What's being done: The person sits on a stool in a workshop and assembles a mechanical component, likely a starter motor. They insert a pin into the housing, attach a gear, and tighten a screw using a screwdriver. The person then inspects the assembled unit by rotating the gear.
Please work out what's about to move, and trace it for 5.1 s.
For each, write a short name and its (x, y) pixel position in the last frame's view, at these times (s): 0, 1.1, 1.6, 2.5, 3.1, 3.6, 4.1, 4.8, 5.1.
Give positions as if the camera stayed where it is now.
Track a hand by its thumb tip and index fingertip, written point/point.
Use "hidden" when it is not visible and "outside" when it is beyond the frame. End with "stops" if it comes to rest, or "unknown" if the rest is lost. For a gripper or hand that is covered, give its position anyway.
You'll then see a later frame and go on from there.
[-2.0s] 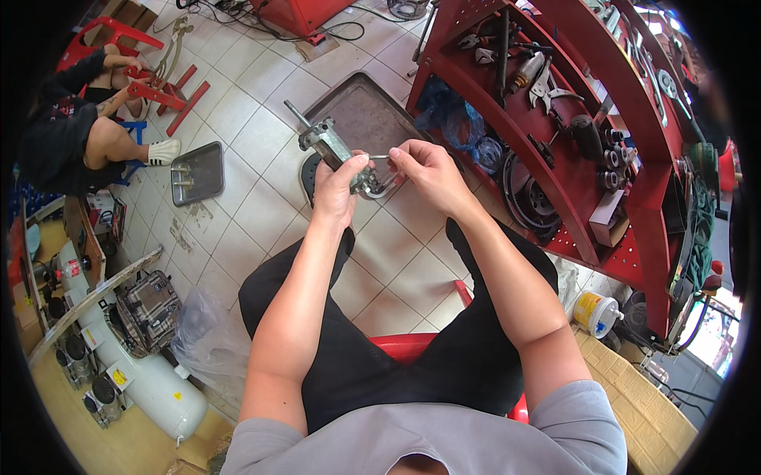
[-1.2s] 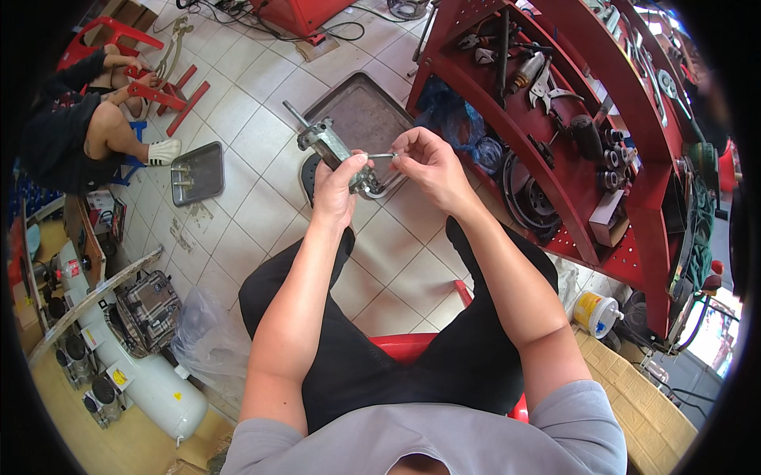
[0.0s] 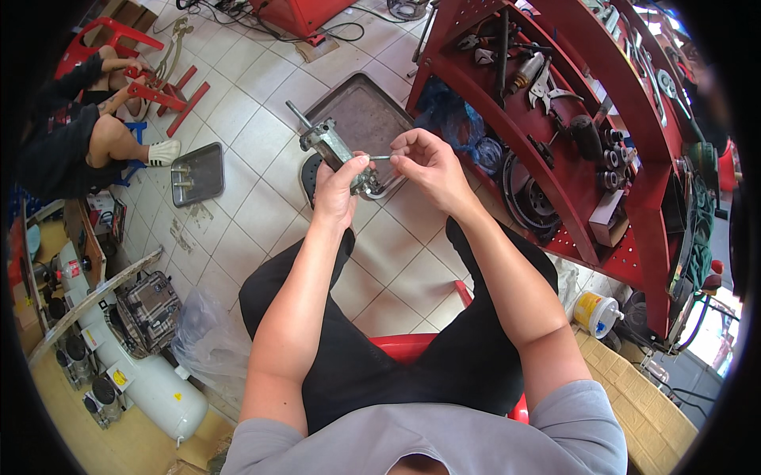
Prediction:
cylindrical metal housing with shaft: (333, 147) (335, 149) (336, 149) (311, 161) (301, 157) (345, 150) (373, 153) (379, 159) (379, 160)
long steel bolt: (379, 158) (380, 158) (381, 163) (359, 157) (348, 151) (380, 153) (400, 144) (394, 150) (379, 141)
left hand: (363, 159)/(353, 157) (363, 158)/(363, 153) (365, 160)/(365, 156) (340, 156)/(336, 156) (330, 155)/(328, 154) (368, 150)/(372, 150) (391, 159)/(384, 160) (399, 173)/(374, 174) (401, 174)/(375, 177)
right hand: (393, 159)/(394, 150) (393, 158)/(393, 150) (396, 164)/(392, 163) (394, 190)/(396, 188) (388, 187)/(388, 186) (385, 157)/(371, 146) (407, 153)/(403, 144) (403, 156)/(408, 147) (398, 160)/(399, 149)

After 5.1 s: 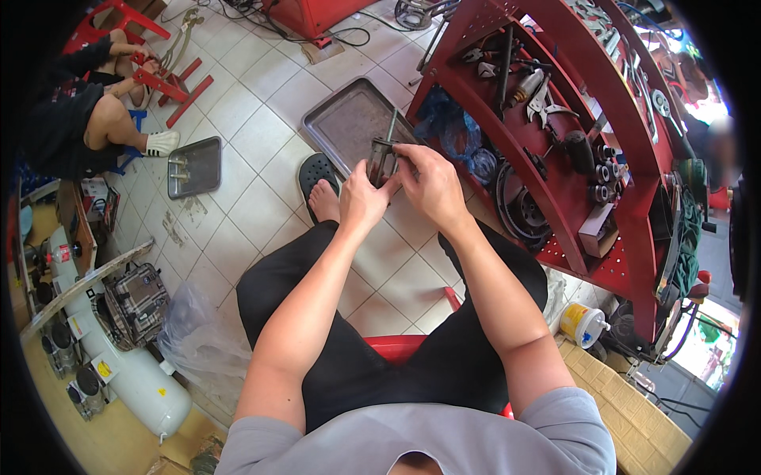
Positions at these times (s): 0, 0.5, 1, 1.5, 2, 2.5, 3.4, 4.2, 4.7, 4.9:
long steel bolt: (385, 144) (399, 155) (393, 174) (394, 175) (395, 170) (395, 169) (402, 157) (409, 151) hidden hidden
left hand: (402, 177)/(376, 178) (399, 171)/(372, 169) (381, 168)/(368, 156) (379, 171)/(366, 156) (386, 167)/(365, 155) (391, 168)/(368, 158) (398, 167)/(377, 162) (403, 171)/(383, 163) (403, 175)/(379, 172) (405, 177)/(378, 175)
right hand: (402, 163)/(404, 152) (401, 162)/(412, 157) (393, 182)/(405, 181) (394, 184)/(405, 181) (399, 180)/(407, 182) (396, 178)/(406, 177) (402, 166)/(414, 166) (412, 159)/(422, 157) (400, 165)/(417, 169) (402, 162)/(416, 169)

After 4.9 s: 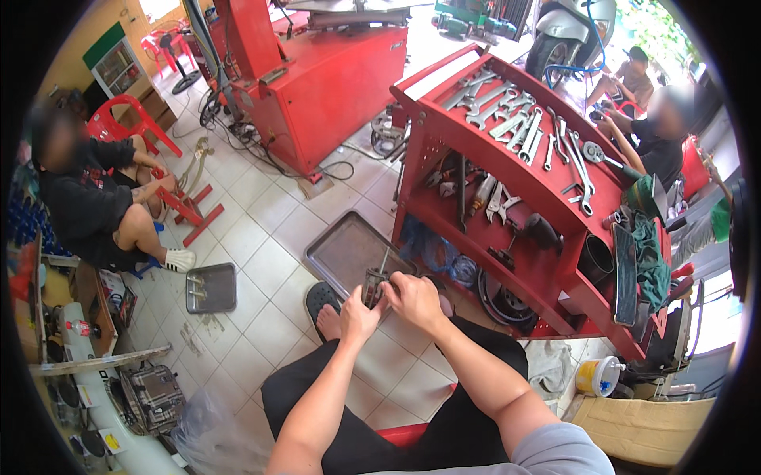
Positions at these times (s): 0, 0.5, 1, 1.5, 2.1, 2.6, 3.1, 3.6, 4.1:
right hand: (386, 285)/(398, 288) (385, 285)/(397, 287) (385, 286)/(398, 289) (385, 285)/(399, 290) (386, 284)/(399, 290) (386, 285)/(400, 289) (387, 286)/(398, 289) (393, 280)/(404, 285) (387, 310)/(394, 315)

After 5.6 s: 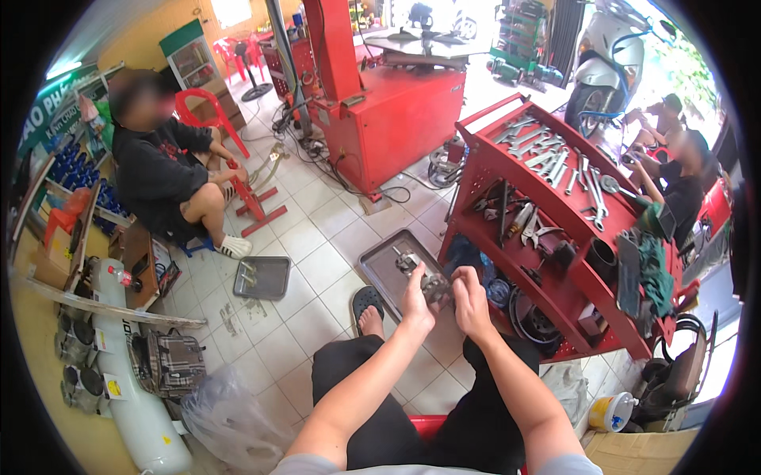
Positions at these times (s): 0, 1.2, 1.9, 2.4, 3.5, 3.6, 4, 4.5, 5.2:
cylindrical metal housing with shaft: (426, 279) outside outside outside outside outside outside hidden hidden
dark toothed gear: (447, 289) outside outside outside outside stops
left hand: (421, 264)/(430, 271) outside/(457, 460) outside outside outside stops
right hand: (450, 284)/(454, 278) outside outside outside outside stops

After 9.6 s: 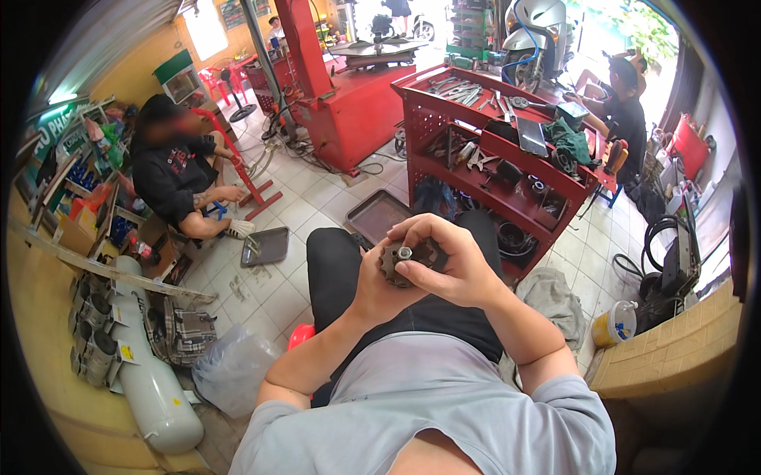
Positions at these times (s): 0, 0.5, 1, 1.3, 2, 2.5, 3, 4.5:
cylindrical metal housing with shaft: hidden hidden (412, 266) (420, 281) (408, 282) (427, 277) (423, 289) (428, 282)
dark toothed gear: (402, 262) (404, 256) (415, 246) (417, 247) (414, 262) (424, 247) (425, 257) (426, 250)
left hand: (435, 283)/(418, 246) (433, 282)/(421, 245) (430, 276)/(406, 227) (416, 274)/(406, 224) (432, 304)/(426, 234) (414, 268)/(409, 231) (437, 314)/(438, 244) (441, 307)/(437, 238)
right hand: (402, 269)/(406, 243) (405, 258)/(403, 237) (417, 248)/(414, 227) (423, 248)/(420, 228) (419, 264)/(413, 244) (431, 248)/(428, 227) (427, 259)/(422, 240) (428, 253)/(426, 233)

